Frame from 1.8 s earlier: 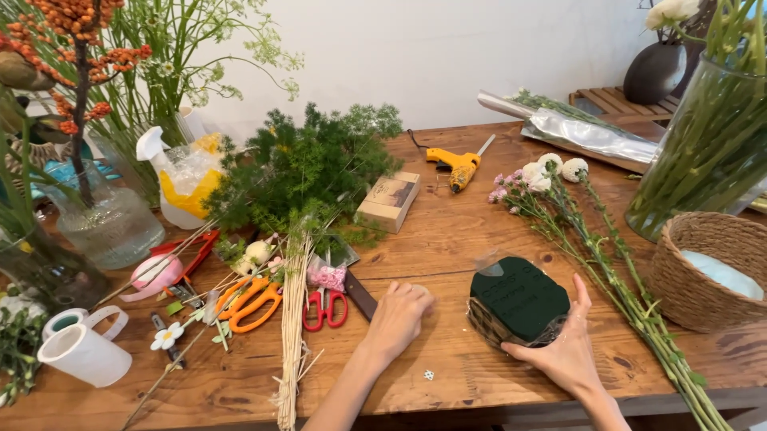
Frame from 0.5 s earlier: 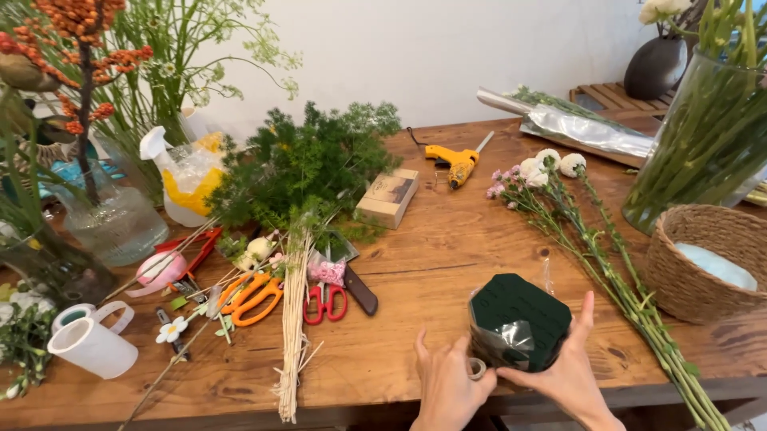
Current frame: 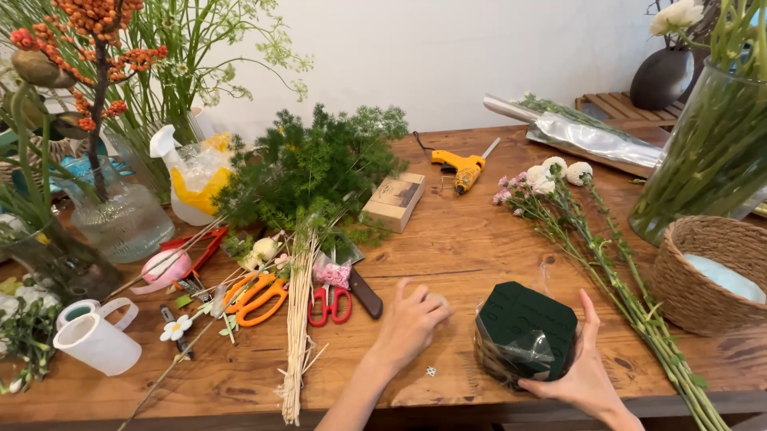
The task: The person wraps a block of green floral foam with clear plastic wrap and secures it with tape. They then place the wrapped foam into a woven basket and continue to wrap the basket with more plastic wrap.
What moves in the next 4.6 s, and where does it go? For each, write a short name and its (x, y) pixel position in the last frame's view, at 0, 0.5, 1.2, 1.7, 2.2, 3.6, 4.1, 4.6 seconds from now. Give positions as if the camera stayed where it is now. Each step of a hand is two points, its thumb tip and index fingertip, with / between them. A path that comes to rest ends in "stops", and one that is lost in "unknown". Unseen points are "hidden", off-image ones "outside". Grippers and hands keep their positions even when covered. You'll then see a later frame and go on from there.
green floral foam block in clear wrap: (526, 334) (506, 331) (496, 290) (499, 291) (489, 286) (479, 267) stops
small roll of clear tape: (462, 348) (448, 324) (451, 292) (453, 273) (450, 315) hidden hidden hidden
orange-handled scissors: (252, 297) (252, 297) (252, 297) (252, 297) (252, 297) (253, 289) (242, 290) (274, 300)
left hand: (442, 315)/(454, 312) (463, 336)/(465, 323) (430, 318)/(432, 310) (449, 284)/(450, 277) (457, 317)/(450, 308) unknown
right hand: (522, 379)/(587, 288) (526, 379)/(546, 260) (491, 323)/(551, 246) (499, 325)/(545, 245) (524, 310)/(561, 237) (252, 306)/(254, 304) (245, 309)/(236, 301) (275, 312)/(293, 276)

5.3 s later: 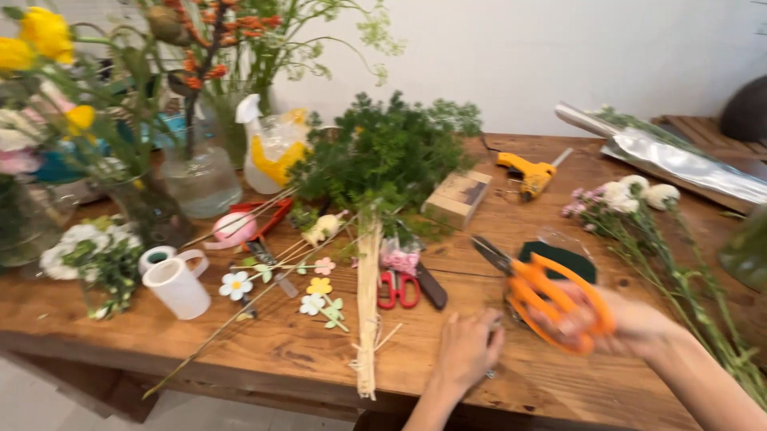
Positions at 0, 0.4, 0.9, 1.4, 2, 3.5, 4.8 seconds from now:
green floral foam block in clear wrap: (558, 266) (558, 266) (558, 266) (558, 266) (558, 266) (558, 295) (564, 291)
small roll of clear tape: hidden (493, 322) (494, 322) (450, 321) stops
orange-handled scissors: (542, 293) (612, 393) (565, 359) (535, 335) (554, 376) (600, 373) (600, 373)
left hand: (500, 329)/(502, 316) (506, 324)/(508, 320) (504, 325)/(497, 317) (506, 326)/(506, 313) (450, 305)/(449, 284) (530, 302)/(503, 268) (566, 323)/(534, 243)
right hand: (564, 334)/(525, 297) (589, 333)/(560, 396) (540, 310)/(531, 371) (525, 295)/(493, 336) (519, 389)/(518, 355) (607, 285)/(613, 257) (605, 333)/(611, 316)

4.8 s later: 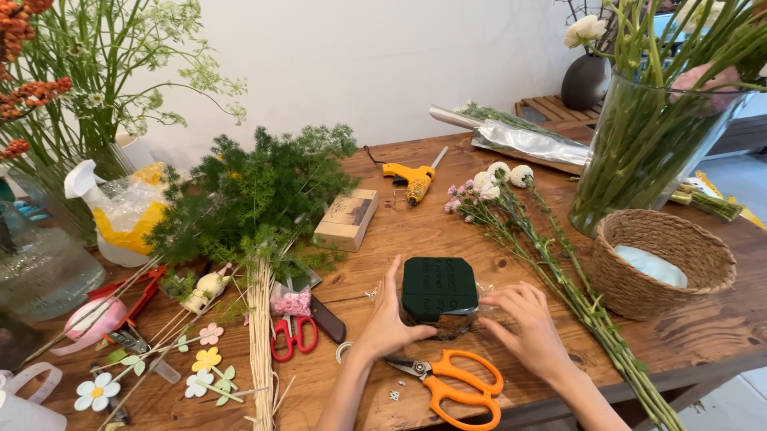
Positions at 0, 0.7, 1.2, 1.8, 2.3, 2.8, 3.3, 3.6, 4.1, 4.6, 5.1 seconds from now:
green floral foam block in clear wrap: (439, 295) (440, 287) (440, 289) (440, 284) (442, 292) (439, 293) (439, 288) (507, 285) (680, 295) outside outside
woven basket: (659, 263) (659, 263) (659, 263) (659, 263) (659, 263) (659, 263) (659, 263) (659, 263) (659, 263) (661, 249) (456, 251)
left hand: (439, 328)/(401, 256) (432, 325)/(459, 275) (470, 331)/(477, 316) (438, 329)/(475, 290) (474, 338)/(486, 329) (450, 319)/(374, 266) (449, 317)/(387, 257) (505, 327)/(442, 223) (604, 249)/(593, 196) (610, 229)/(590, 199) (424, 207)/(427, 201)
right hand: (480, 323)/(481, 306) (481, 313)/(486, 314) (479, 312)/(483, 318) (469, 322)/(483, 318) (474, 327)/(480, 330) (459, 324)/(466, 273) (446, 322)/(460, 263) (493, 341)/(558, 253) (690, 353)/(708, 278) outside outside

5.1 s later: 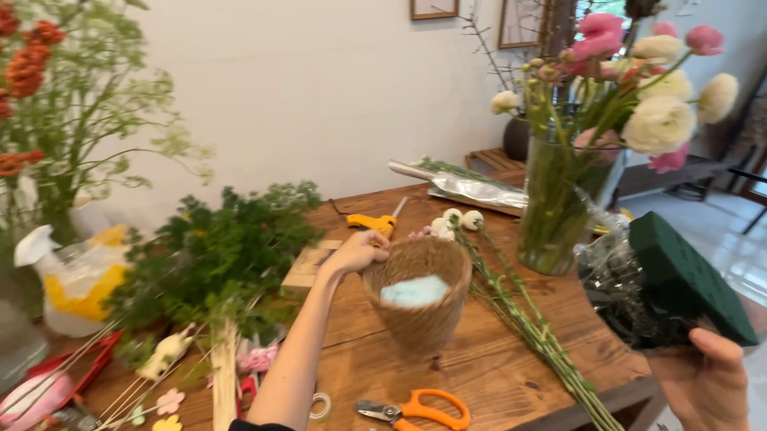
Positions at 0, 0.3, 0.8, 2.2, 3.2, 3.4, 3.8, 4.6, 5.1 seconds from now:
green floral foam block in clear wrap: (663, 287) (557, 277) (495, 266) (399, 295) (402, 300) (405, 302) (410, 297) (408, 304) (411, 305)
woven basket: (417, 295) (400, 325) (405, 323) (409, 336) stops
left hand: (386, 255)/(388, 250) (408, 279)/(414, 271) (359, 308)/(362, 289) (393, 328)/(338, 267) (395, 332)/(348, 251) (402, 327)/(361, 247) (408, 326)/(394, 242) (397, 291)/(378, 233) (403, 265)/(396, 264)
right hand: (692, 333)/(682, 285) (580, 318)/(570, 276) (512, 299)/(512, 254) (411, 319)/(426, 263) (467, 302)/(454, 290) (452, 314)/(447, 319) (423, 326)/(440, 255) (471, 272)/(467, 250) (426, 285)/(429, 267)

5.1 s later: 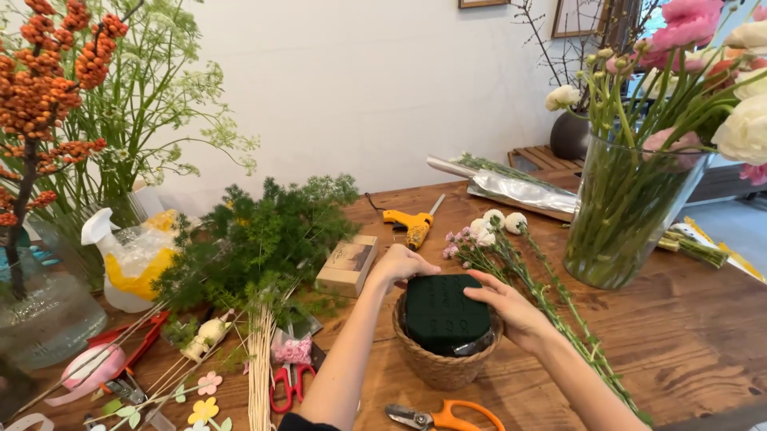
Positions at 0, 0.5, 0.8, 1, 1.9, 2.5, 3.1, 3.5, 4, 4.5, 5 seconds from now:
green floral foam block in clear wrap: (447, 312) (443, 312) (446, 316) (449, 317) (455, 318) (453, 317) (460, 320) (461, 319) (453, 319) stops
left hand: (439, 269)/(433, 267) (426, 282)/(429, 273) (428, 284)/(441, 284) (430, 275)/(440, 282) (444, 288)/(433, 275) (435, 290)/(423, 267) (450, 300)/(454, 285) (445, 302)/(451, 287) (402, 337)/(404, 305) outside outside
right hand: (464, 293)/(468, 273) (454, 253)/(442, 282) (464, 256)/(447, 281) (466, 258)/(451, 277) (461, 282)/(462, 287) (450, 284)/(475, 267) (455, 290)/(452, 275) (449, 292)/(448, 275) (471, 410)/(487, 333) (520, 409)/(499, 402) outside

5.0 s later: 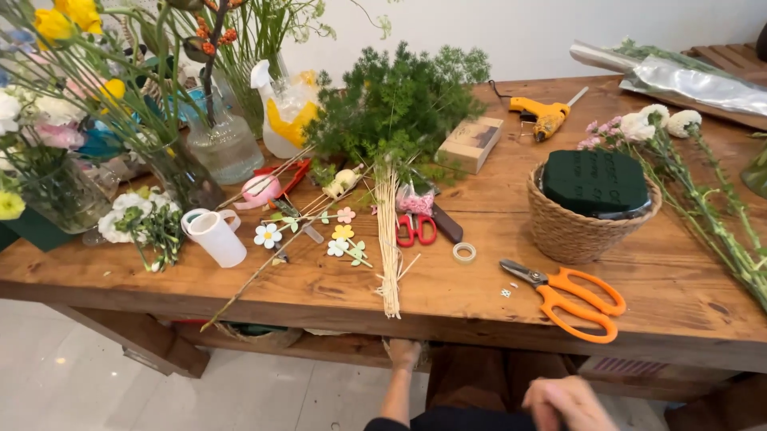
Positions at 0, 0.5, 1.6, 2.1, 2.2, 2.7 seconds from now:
loose sheet of clear plastic wrap: hidden hidden (433, 351) (422, 354) (428, 365) (384, 413)
left hand: (415, 341)/(415, 341) (405, 326)/(407, 327) (447, 355)/(452, 355) (464, 382)/(469, 385) (473, 404)/(476, 405) outside
right hand: (539, 383)/(544, 423) (451, 387)/(451, 408) (451, 338)/(436, 350) (444, 329)/(437, 342) (440, 330)/(431, 346) (405, 422)/(391, 400)

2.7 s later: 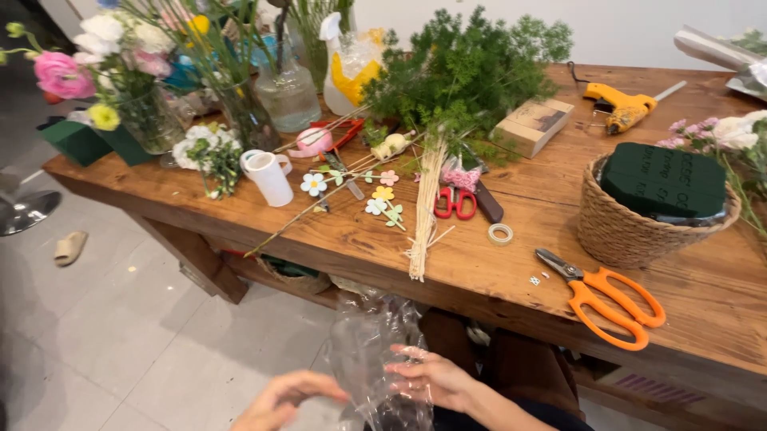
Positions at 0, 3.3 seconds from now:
orange-handled scissors: (603, 299) (546, 338)
loose sheet of clear plastic wrap: (381, 359) (456, 200)
left hand: (295, 407)/(338, 389) (482, 266)/(490, 271)
right hand: (398, 370)/(391, 351) (522, 298)/(503, 298)

